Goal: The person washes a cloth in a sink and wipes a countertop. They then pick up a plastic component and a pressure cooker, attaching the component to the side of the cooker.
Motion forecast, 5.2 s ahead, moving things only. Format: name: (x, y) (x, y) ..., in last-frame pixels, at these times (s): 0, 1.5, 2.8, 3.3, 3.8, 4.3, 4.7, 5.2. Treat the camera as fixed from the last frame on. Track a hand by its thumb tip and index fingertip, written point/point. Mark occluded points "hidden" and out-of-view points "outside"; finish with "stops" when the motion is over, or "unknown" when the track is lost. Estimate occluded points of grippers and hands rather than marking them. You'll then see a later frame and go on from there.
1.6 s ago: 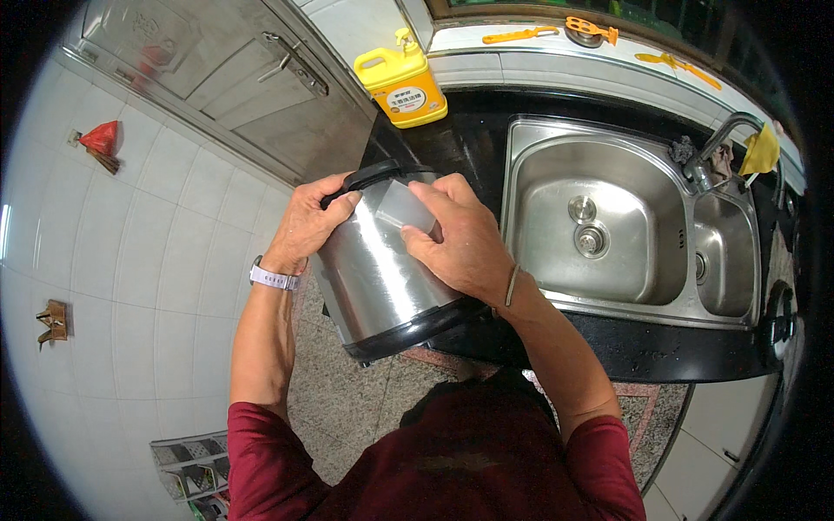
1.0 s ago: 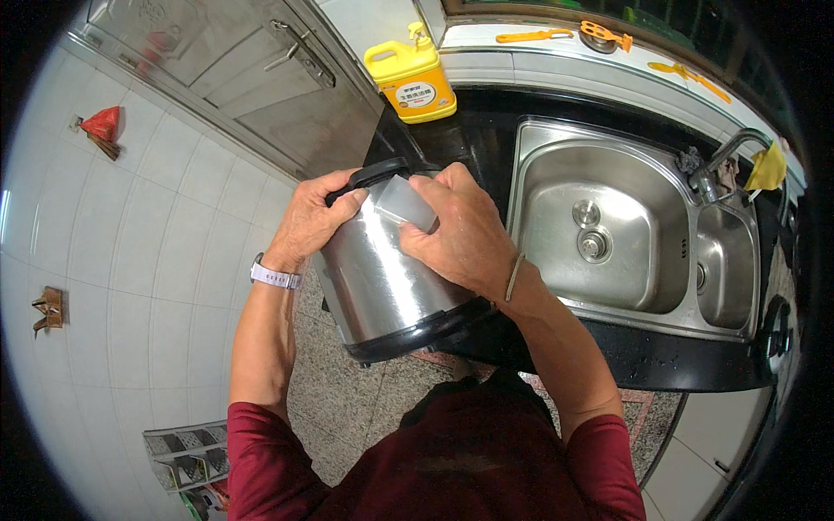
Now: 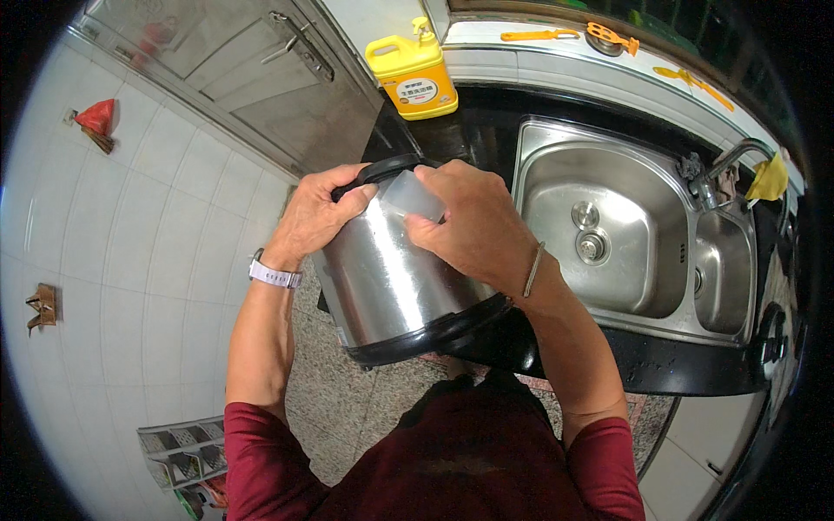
stainless steel pressure cooker with black base: (407, 263) (402, 261) (397, 264) (392, 266) (385, 266) stops
small translucent plastic condensation cup: (412, 198) (401, 192) (393, 193) (344, 210) (323, 219) (324, 219) (327, 217) (320, 223)
left hand: (370, 191)/(378, 175) (375, 194)/(380, 174) (353, 189)/(354, 176) (307, 210)/(309, 198) (294, 221)/(298, 219) (303, 228)/(303, 208) (307, 224)/(305, 207) (298, 231)/(299, 214)
right hand: (413, 221)/(428, 193) (393, 219)/(418, 177) (392, 227)/(416, 184) (349, 236)/(375, 209) (328, 246)/(355, 214) (330, 238)/(354, 210) (334, 236)/(356, 207) (329, 242)/(348, 213)

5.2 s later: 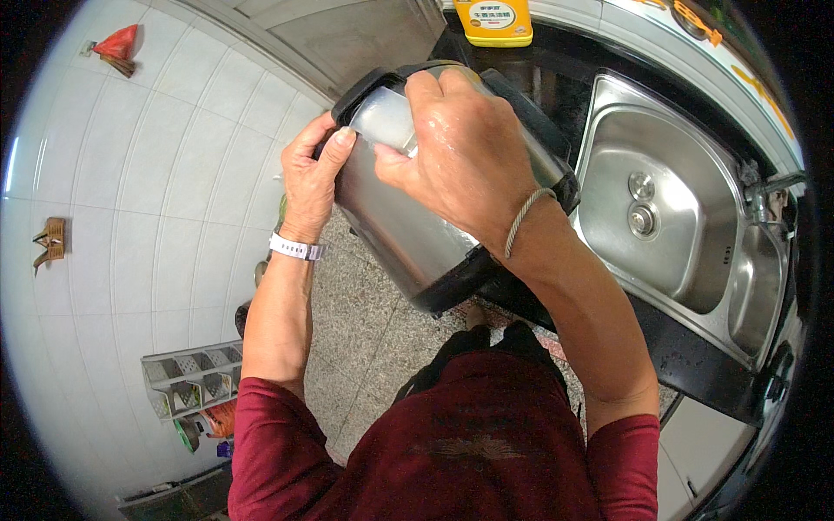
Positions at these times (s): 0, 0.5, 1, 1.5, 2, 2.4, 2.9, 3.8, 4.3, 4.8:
small translucent plastic condensation cup: (386, 120) (391, 117) (398, 110) (392, 110) (400, 109) (399, 108) (408, 108) (408, 111) (405, 108) (399, 122)
right hand: (393, 145)/(423, 111) (399, 142)/(429, 110) (399, 139)/(436, 108) (390, 147)/(426, 108) (398, 138)/(436, 104) (402, 145)/(438, 110) (417, 137)/(437, 90) (423, 136)/(436, 88) (418, 132)/(428, 84) (415, 148)/(423, 102)

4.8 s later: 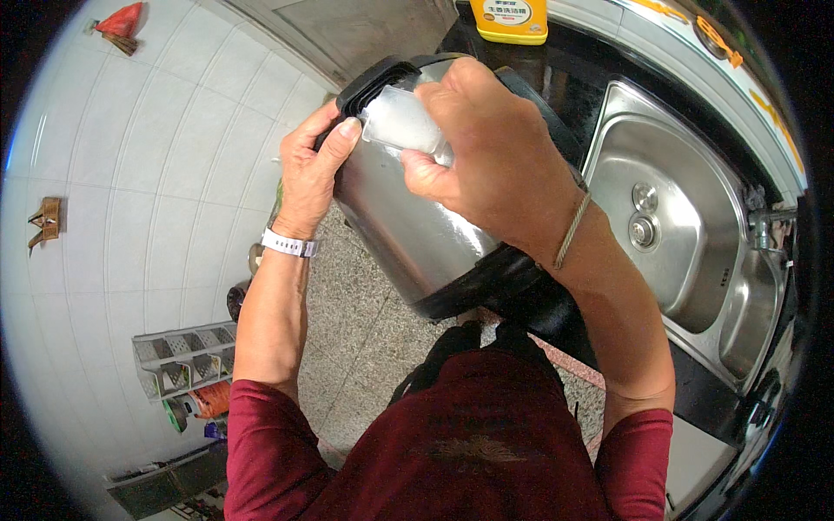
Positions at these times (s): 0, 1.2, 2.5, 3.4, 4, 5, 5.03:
stainless steel pressure cooker with black base: (451, 185) (454, 185) (456, 185) (452, 185) (453, 186) (435, 186) (433, 187)
small translucent plastic condensation cup: (403, 121) (413, 110) (415, 110) (405, 105) (404, 106) (372, 148) (370, 151)
left hand: (358, 124)/(359, 103) (365, 122)/(365, 100) (367, 122)/(367, 98) (365, 122)/(366, 99) (367, 125)/(366, 106) (340, 133)/(343, 125) (336, 137)/(340, 128)
right hand: (417, 150)/(430, 101) (424, 140)/(437, 91) (420, 143)/(440, 90) (410, 139)/(428, 86) (409, 138)/(424, 84) (471, 175)/(479, 133) (500, 178)/(507, 142)

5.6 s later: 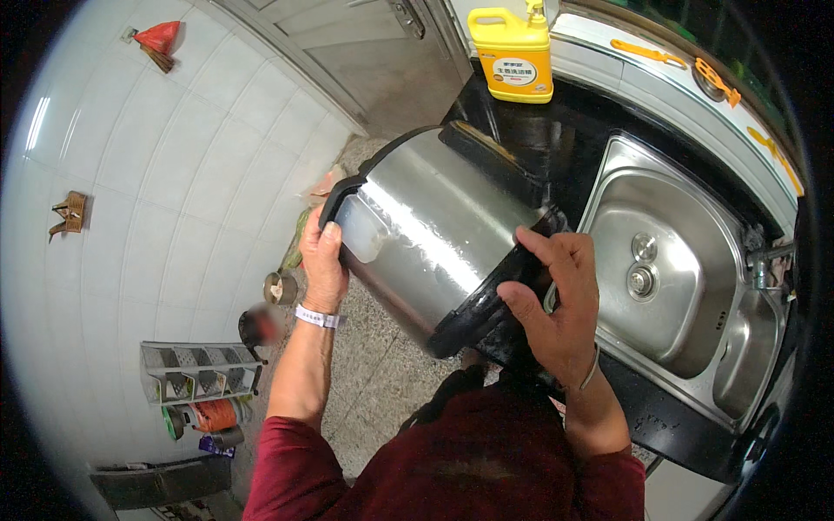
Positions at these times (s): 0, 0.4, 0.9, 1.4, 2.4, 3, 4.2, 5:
stainless steel pressure cooker with black base: (440, 237) (449, 227) (451, 215) (447, 218) (493, 259) (414, 227) (486, 228) (488, 248)
small translucent plastic condensation cup: (361, 228) (384, 262) (380, 259) (461, 268) (548, 356) (393, 234) (389, 256) (427, 348)
left hand: (332, 221)/(337, 200) (360, 264)/(357, 241) (367, 265)/(366, 231) (372, 238)/(379, 208) (422, 321)/(416, 261) (350, 274)/(382, 244) (431, 284)/(471, 290) (453, 333)/(460, 341)
right hand: (499, 292)/(526, 237) (493, 271)/(503, 237) (407, 285)/(396, 251) (472, 286)/(480, 231) (532, 359)/(568, 332) (412, 254)/(388, 199) (415, 267)/(385, 233) (434, 372)/(430, 338)

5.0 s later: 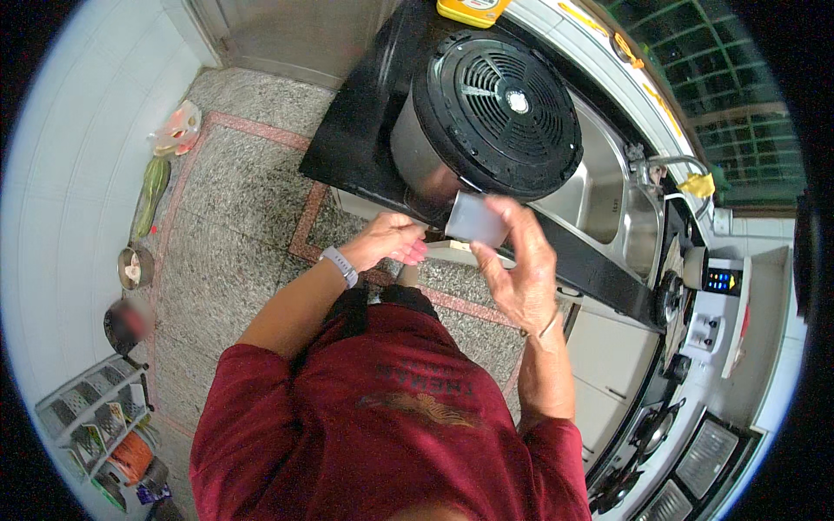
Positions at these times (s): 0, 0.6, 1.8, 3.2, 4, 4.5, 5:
small translucent plastic condensation cup: (477, 220) (430, 241) (426, 247) (466, 240) (472, 234) (468, 235) (464, 226)
left hand: (421, 228)/(423, 239) (409, 246)/(413, 230) (404, 240)/(418, 228) (408, 235)/(429, 225) stops
right hand: (480, 247)/(491, 203) (447, 258)/(444, 241) (411, 256)/(441, 243) (452, 255)/(483, 240) (458, 240)/(491, 228) (453, 232)/(487, 223) (448, 232)/(483, 223)

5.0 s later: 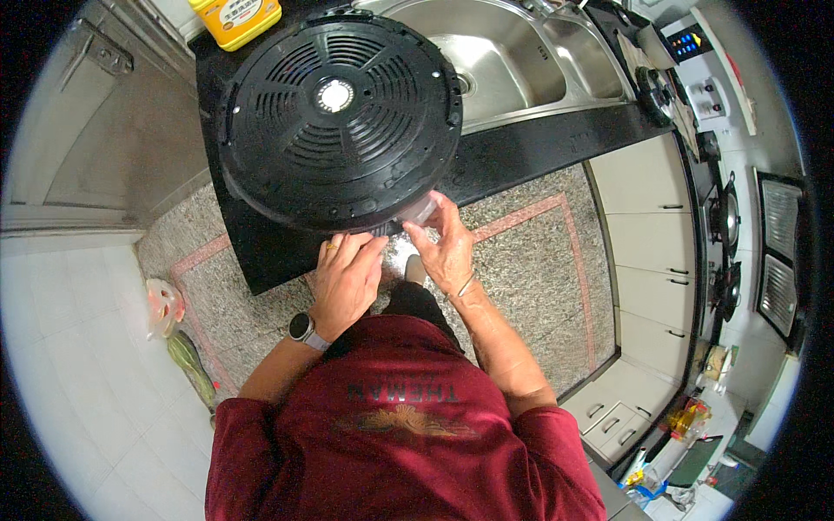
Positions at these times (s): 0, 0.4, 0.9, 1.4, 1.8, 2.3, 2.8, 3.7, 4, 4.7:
small translucent plastic condensation cup: (417, 211) (419, 217) (416, 216) (415, 218) (422, 219) (427, 219) (413, 207) (389, 198) stops
left hand: (377, 261)/(384, 240) (366, 262)/(374, 240) (367, 260)/(376, 239) (370, 259)/(382, 238) (373, 260)/(386, 234) (374, 261)/(386, 234) (372, 257)/(380, 237) (341, 172)/(354, 111) (333, 165)/(352, 108) (331, 152)/(353, 103)
right hand: (408, 228)/(431, 194) (412, 236)/(431, 202) (409, 235)/(427, 201) (405, 232)/(427, 198) (405, 229)/(428, 194) (406, 226)/(429, 194) (398, 220)/(421, 188) (379, 216)/(404, 186) (382, 214)/(407, 182) (385, 212)/(412, 183)

